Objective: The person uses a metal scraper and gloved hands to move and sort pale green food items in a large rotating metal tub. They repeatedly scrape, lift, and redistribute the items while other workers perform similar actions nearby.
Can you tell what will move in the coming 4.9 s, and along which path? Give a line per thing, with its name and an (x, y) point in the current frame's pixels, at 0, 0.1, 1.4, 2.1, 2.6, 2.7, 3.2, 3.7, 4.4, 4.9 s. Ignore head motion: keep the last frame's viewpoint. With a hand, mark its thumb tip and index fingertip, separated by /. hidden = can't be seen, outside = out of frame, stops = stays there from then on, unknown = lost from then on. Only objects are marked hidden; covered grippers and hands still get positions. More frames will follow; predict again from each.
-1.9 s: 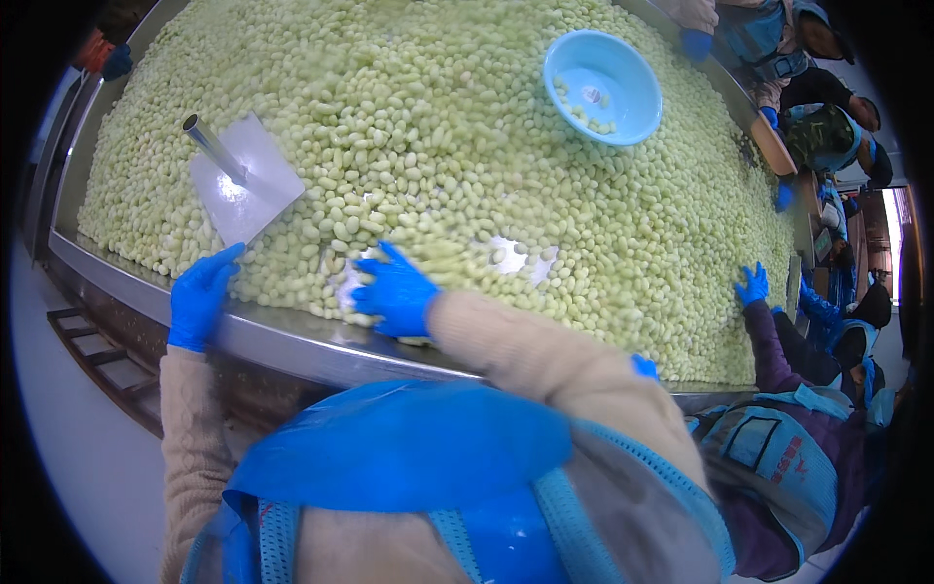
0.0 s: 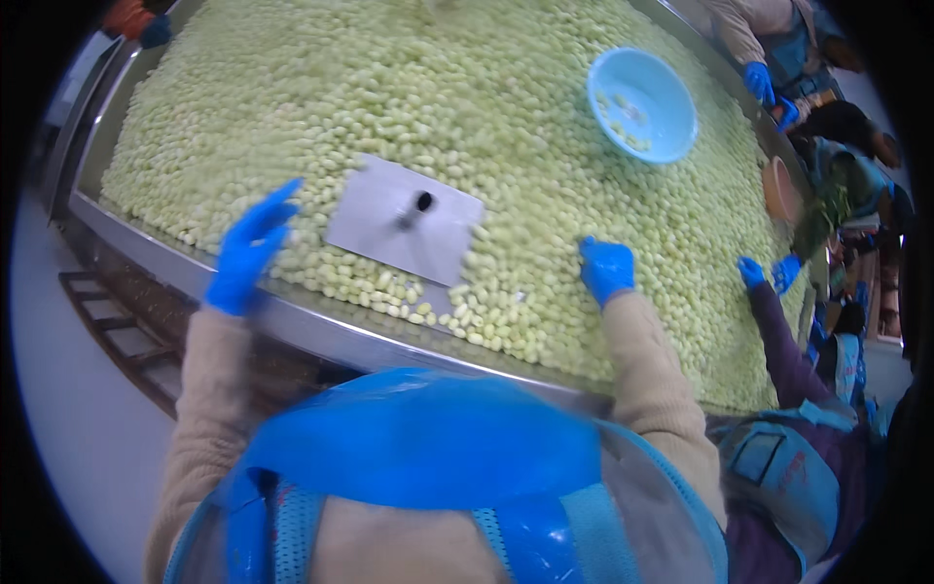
metal scraper with flat plate and tube handle: (406, 220) (406, 220) (422, 252) (413, 251) (413, 252) (412, 252) (407, 245) (389, 244) (367, 249) (361, 278)
left hand: (282, 229)/(286, 190) (362, 232)/(370, 172) (450, 298)/(474, 285) (452, 299)/(477, 282) (453, 297)/(479, 283) (453, 297)/(480, 283) (455, 303)/(479, 287) (460, 303)/(487, 289) (470, 304)/(491, 288) (486, 294)/(500, 277)
right hand: (582, 260)/(579, 240) (587, 267)/(587, 247) (688, 169)/(686, 154) (589, 212)/(590, 192) (539, 239)/(538, 213) (539, 238)/(537, 216) (572, 189)/(587, 163) (554, 201)/(554, 172) (595, 112)/(585, 94) (320, 239)/(312, 237)

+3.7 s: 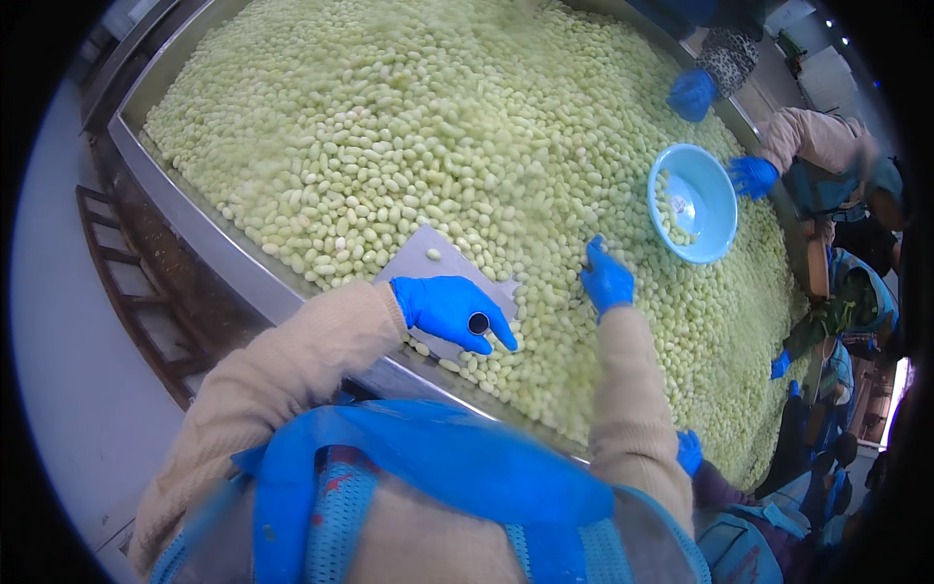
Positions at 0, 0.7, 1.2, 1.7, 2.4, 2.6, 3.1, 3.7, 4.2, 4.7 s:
metal scraper with flat plate and tube handle: (447, 295) (423, 292) (404, 313) (422, 303) (423, 297) (420, 292) (434, 284) stops
left hand: (486, 355)/(513, 347) (496, 359)/(517, 347) (513, 354)/(525, 337) (520, 364)/(517, 352) (513, 371)/(512, 357) (511, 369)/(513, 354) (501, 370)/(512, 353) (496, 373)/(513, 355) stops
right hand: (584, 269)/(591, 242) (648, 201)/(642, 180) (358, 254)/(349, 248) (649, 174)/(632, 135) (433, 197)/(414, 175) (549, 245)/(535, 212) (578, 203)/(573, 163) (556, 265)/(556, 228) (674, 188)/(692, 155) (561, 164)/(574, 136)

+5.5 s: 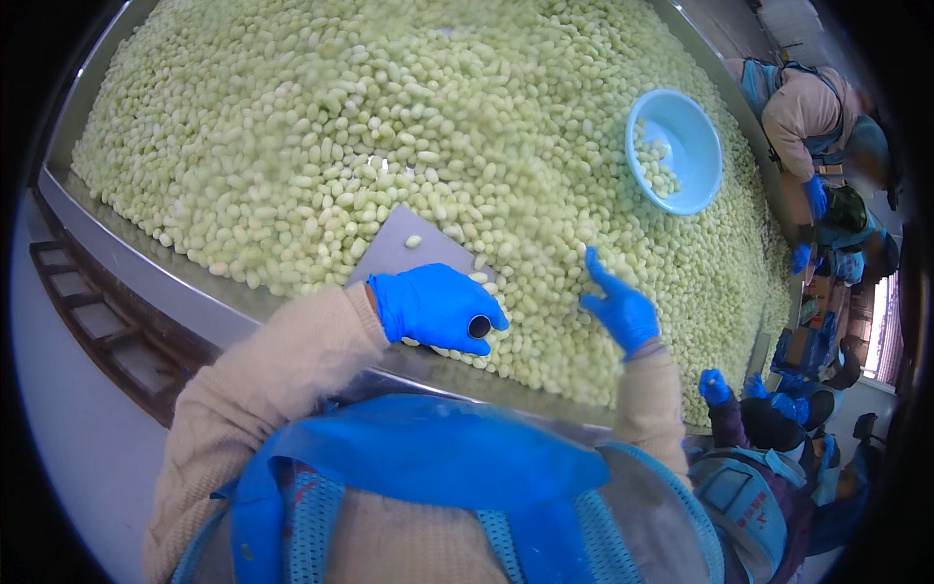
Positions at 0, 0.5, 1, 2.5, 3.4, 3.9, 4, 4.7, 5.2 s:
metal scraper with flat plate and tube handle: (423, 274) (419, 273) (420, 275) (438, 286) (439, 208) (487, 68) (446, 124) (330, 185) (358, 210)
left hand: (481, 349)/(502, 325) (483, 348)/(499, 323) (484, 349)/(504, 326) (516, 267)/(511, 271) (491, 141)/(488, 158) (535, 34)/(547, 42) (506, 103)/(512, 101) (354, 100)/(367, 97) (417, 200)/(437, 167)
right hand: (583, 305)/(590, 254) (566, 205)/(580, 158) (583, 219)/(590, 188) (600, 325)/(600, 292) (625, 314)/(648, 295) (607, 279)/(592, 276) (606, 271)/(587, 283) (599, 274)/(578, 266) (587, 265)/(572, 248)

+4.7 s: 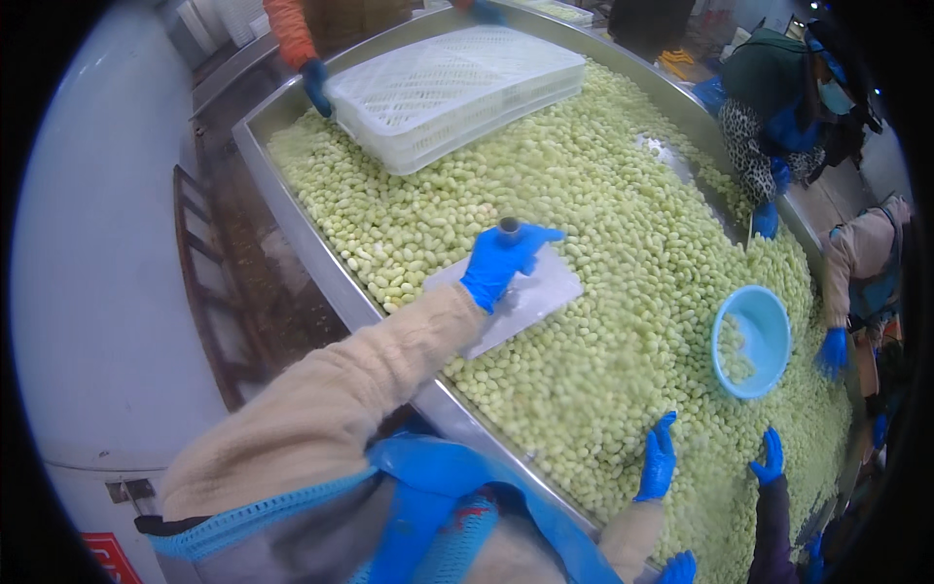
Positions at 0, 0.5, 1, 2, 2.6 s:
metal scraper with flat plate and tube handle: (504, 293) (512, 319) (516, 322) (474, 302) (367, 168)
left hand: (540, 242)/(548, 243) (556, 329)/(577, 310) (563, 329)/(571, 326) (528, 290)/(534, 303) (393, 138)/(408, 152)
right hand: (667, 427)/(653, 418) (662, 425)/(654, 409) (649, 431)/(661, 412) (635, 425)/(650, 402) (529, 292)/(552, 275)

